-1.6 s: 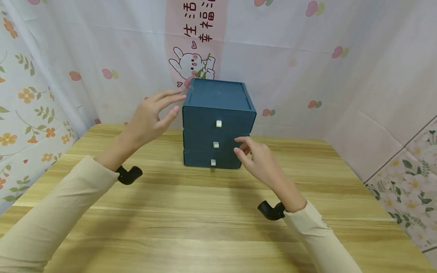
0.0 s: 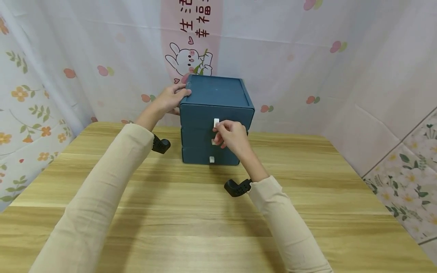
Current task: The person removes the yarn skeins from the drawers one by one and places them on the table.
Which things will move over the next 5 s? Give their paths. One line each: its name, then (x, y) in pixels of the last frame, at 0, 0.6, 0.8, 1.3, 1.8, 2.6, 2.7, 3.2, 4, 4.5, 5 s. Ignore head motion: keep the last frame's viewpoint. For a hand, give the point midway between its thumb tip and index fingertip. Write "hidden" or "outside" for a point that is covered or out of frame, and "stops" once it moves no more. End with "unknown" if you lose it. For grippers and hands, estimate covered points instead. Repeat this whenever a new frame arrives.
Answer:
blue top drawer with white handle: (216, 119) (217, 125) (217, 129) (218, 136) (218, 143) stops
right hand: (217, 127) (217, 137) (218, 141) (218, 153) (221, 166) (224, 172) (225, 169) (223, 126) (208, 131) (214, 135) (220, 130)

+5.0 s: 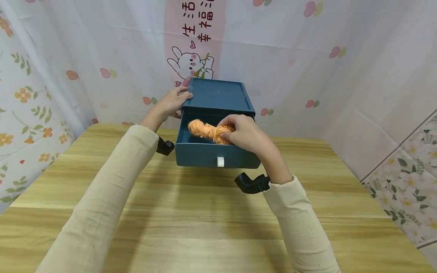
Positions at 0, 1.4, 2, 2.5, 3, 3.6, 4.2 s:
orange yarn skein: (210, 132) (267, 173) (264, 178) stops
right hand: (221, 131) (273, 177) (269, 181) (275, 141) (250, 134) (244, 149) (242, 148)

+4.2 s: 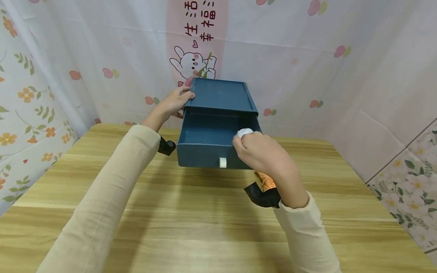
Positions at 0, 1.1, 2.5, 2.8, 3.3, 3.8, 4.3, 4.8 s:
white yarn skein: (245, 134) (266, 122) (279, 177) stops
right hand: (245, 148) (282, 130) (285, 179) (285, 171) (272, 166) (229, 175) (224, 172) (228, 170)

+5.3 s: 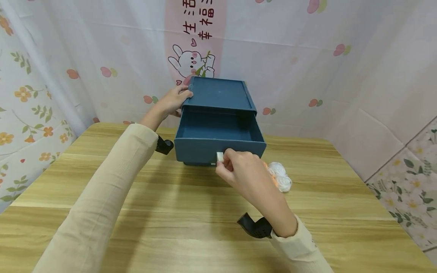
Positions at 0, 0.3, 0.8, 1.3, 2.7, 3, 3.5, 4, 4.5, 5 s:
blue top drawer with white handle: (220, 143) (219, 139) (218, 130) (219, 125) (218, 120) stops
right hand: (228, 168) (225, 162) (224, 147) (223, 140) (221, 136) (219, 149) (217, 150) (218, 154) (218, 158) (220, 169)

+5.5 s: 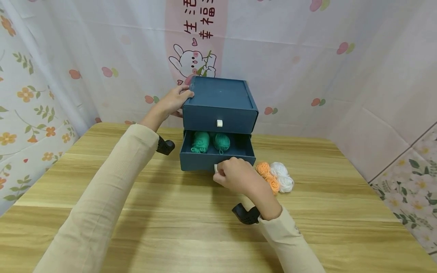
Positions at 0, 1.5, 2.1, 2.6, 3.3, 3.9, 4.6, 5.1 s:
blue middle drawer with white handle: (216, 157) (217, 172) stops
green yarn skein: (222, 142) (222, 142) (222, 142) (218, 153) (216, 163) (219, 159) (268, 142) (299, 156)
right hand: (224, 179) (224, 198) (222, 153) (217, 158) (224, 170) (228, 163) (279, 146) (307, 158)

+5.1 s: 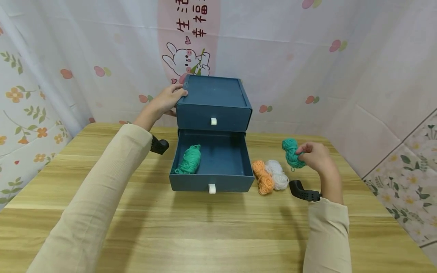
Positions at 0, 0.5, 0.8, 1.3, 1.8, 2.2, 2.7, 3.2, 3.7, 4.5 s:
green yarn skein: (293, 153) (291, 169) (289, 174) (288, 177) stops
right hand: (301, 156) (299, 172) (297, 178) (297, 180) (300, 162) (268, 146) (203, 154) (193, 161) (196, 163) (195, 159)

